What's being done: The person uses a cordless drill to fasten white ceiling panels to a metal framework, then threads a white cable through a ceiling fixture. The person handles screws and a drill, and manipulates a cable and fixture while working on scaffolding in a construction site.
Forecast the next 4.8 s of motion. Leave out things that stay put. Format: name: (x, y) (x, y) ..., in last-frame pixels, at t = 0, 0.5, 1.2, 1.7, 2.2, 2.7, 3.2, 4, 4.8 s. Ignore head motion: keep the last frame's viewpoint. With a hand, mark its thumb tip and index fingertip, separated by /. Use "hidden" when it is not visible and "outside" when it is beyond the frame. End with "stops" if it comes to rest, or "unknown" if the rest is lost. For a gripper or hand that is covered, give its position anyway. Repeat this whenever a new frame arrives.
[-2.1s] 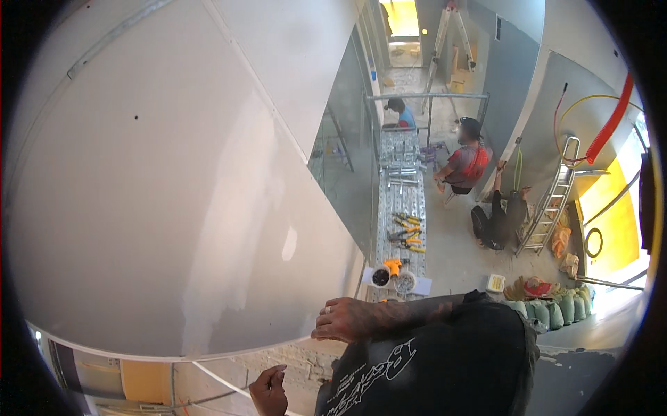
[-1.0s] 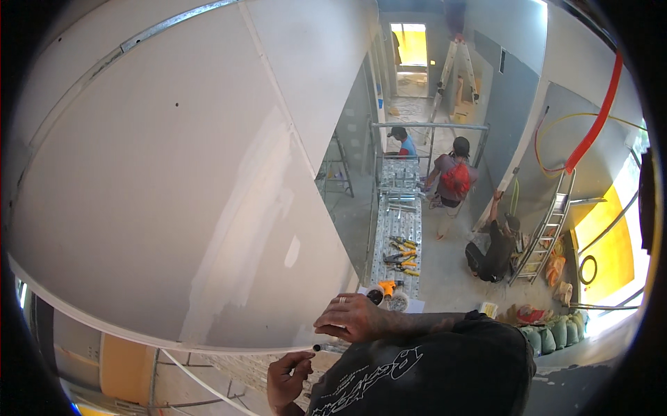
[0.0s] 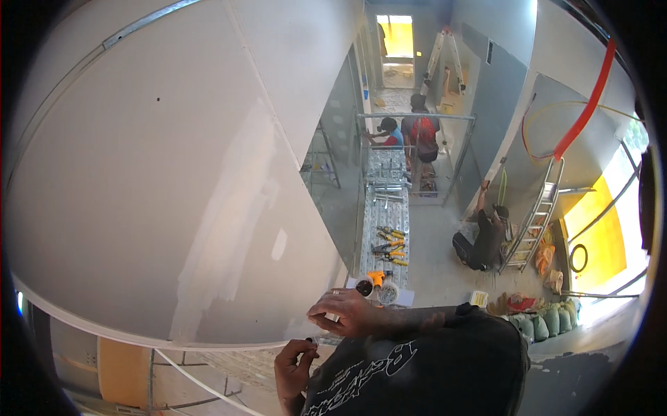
thin white string: (313, 338) (315, 344) (326, 326) (324, 328) (322, 334) (321, 334) (326, 333) (319, 331) (314, 332)
left hand: (313, 351)/(313, 346) (311, 352)/(312, 346) (314, 334)/(320, 330) (320, 333)/(322, 331) (315, 334)/(316, 334) (318, 335)/(318, 332) (324, 337)/(324, 333) (318, 334)/(320, 334) (313, 334)/(315, 335)
right hand: (314, 321)/(313, 314) (318, 336)/(315, 330) (330, 316)/(330, 310) (331, 328)/(330, 321) (331, 339)/(330, 333) (328, 337)/(330, 332) (332, 335)/(333, 329) (324, 334)/(325, 328) (319, 338)/(319, 332)

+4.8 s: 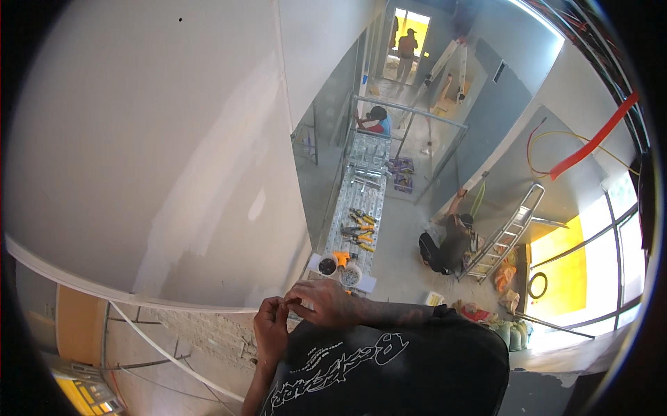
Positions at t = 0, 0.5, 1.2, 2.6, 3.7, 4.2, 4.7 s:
thin white string: (286, 302) (284, 307) (289, 302) (270, 306) (256, 337) (258, 341) (270, 344)
left hand: (283, 304)/(285, 305) (277, 303)/(277, 303) (280, 305)/(279, 303) (269, 315)/(277, 312) (256, 343)/(252, 338) (261, 346)/(261, 342) (274, 352)/(273, 345)
right hand: (292, 308)/(293, 301) (290, 315)/(291, 308) (296, 305)/(297, 299) (274, 300)/(274, 305) (262, 336)/(258, 331) (263, 340)/(255, 338) (277, 342)/(268, 341)

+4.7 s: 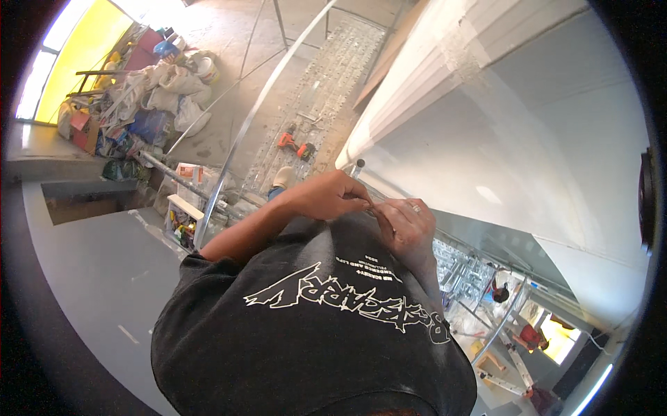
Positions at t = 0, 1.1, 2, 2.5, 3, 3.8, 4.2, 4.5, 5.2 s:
thin white string: (372, 206) (394, 200) hidden hidden hidden hidden hidden hidden hidden
left hand: (361, 207)/(366, 205) (383, 198)/(386, 197) unknown
right hand: (378, 218)/(381, 207) (397, 214)/(401, 208) unknown

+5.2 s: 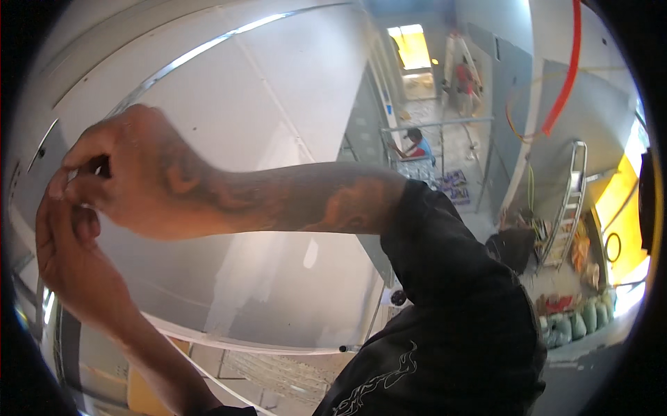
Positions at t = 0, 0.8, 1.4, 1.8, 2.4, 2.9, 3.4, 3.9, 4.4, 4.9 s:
thin white string: (65, 177) (97, 171) (100, 176) (109, 198) (74, 139) (57, 140) (56, 129) (62, 120) stops
left hand: (60, 195)/(65, 176) (84, 171)/(88, 150) (88, 186)/(95, 173) (92, 206)/(96, 189) (75, 184)/(67, 179) (55, 161)/(43, 163) (60, 152)/(52, 148) (63, 153)/(52, 153) stops
right hand: (81, 188)/(78, 179) (93, 159)/(97, 172) (102, 155)/(101, 175) (98, 173)/(104, 189) (79, 144)/(86, 134) (64, 140)/(75, 128) (65, 127)/(69, 111) (81, 116)/(72, 99) (79, 129)/(72, 108) (88, 115)/(71, 100)

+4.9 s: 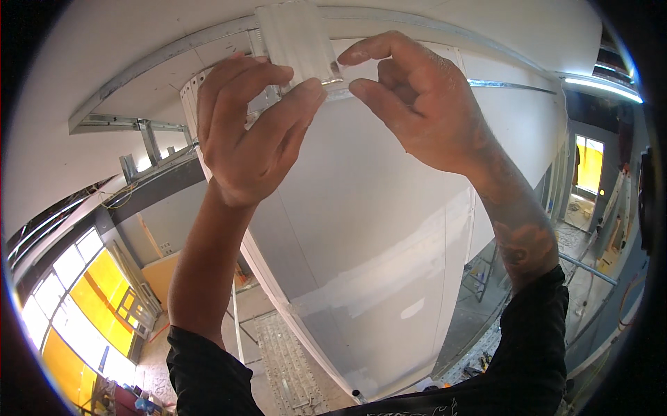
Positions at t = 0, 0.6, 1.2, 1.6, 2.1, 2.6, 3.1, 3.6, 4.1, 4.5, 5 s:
thin white string: (336, 73) (338, 71) (340, 81) (340, 80) (342, 80) (327, 85) (321, 85) (320, 86) (325, 83) (336, 80) (328, 101)
left hand: (311, 99)/(308, 92) (309, 100)/(308, 92) (293, 104)/(305, 87) (278, 92)/(299, 74) (287, 90)/(294, 78) (281, 95)/(295, 88) (268, 88)/(290, 81) (248, 97)/(288, 93) (242, 102)/(289, 90) (276, 115)/(296, 84) (271, 113)/(284, 95)
right hand: (362, 90)/(351, 63) (385, 87)/(366, 68) (391, 83)/(373, 80) (385, 80)/(370, 79) (388, 78)/(373, 76) (389, 92)/(358, 79) (385, 88)/(352, 78) (365, 107)/(352, 91) (385, 86)/(361, 71) (402, 83)/(381, 71) (385, 113)/(369, 100)

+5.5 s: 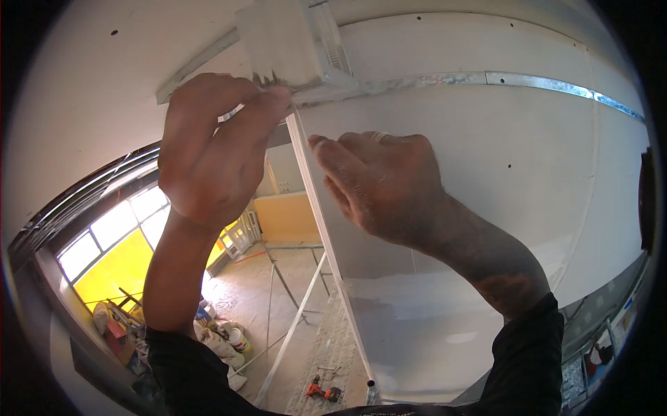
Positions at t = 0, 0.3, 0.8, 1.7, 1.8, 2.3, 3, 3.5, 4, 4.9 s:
thin white string: (303, 123) (341, 98) (364, 88) (425, 225) (433, 223) (290, 130) (325, 126) (331, 135) (352, 133) (427, 228)
left hand: (272, 112)/(275, 99) (276, 108)/(280, 95) (270, 112)/(266, 96) (198, 147)/(200, 116) (201, 145)/(203, 114) (208, 124)/(224, 95) (220, 126)/(228, 97) (232, 114)/(252, 99) (241, 114)/(264, 95) (203, 122)/(222, 98)
right hand: (335, 170)/(320, 147) (408, 129)/(392, 104) (441, 76)/(426, 49) (411, 93)/(403, 67) (418, 103)/(408, 79) (338, 148)/(331, 136) (411, 145)/(388, 146) (397, 152)/(383, 159) (420, 150)/(408, 152) (396, 125)/(381, 119)

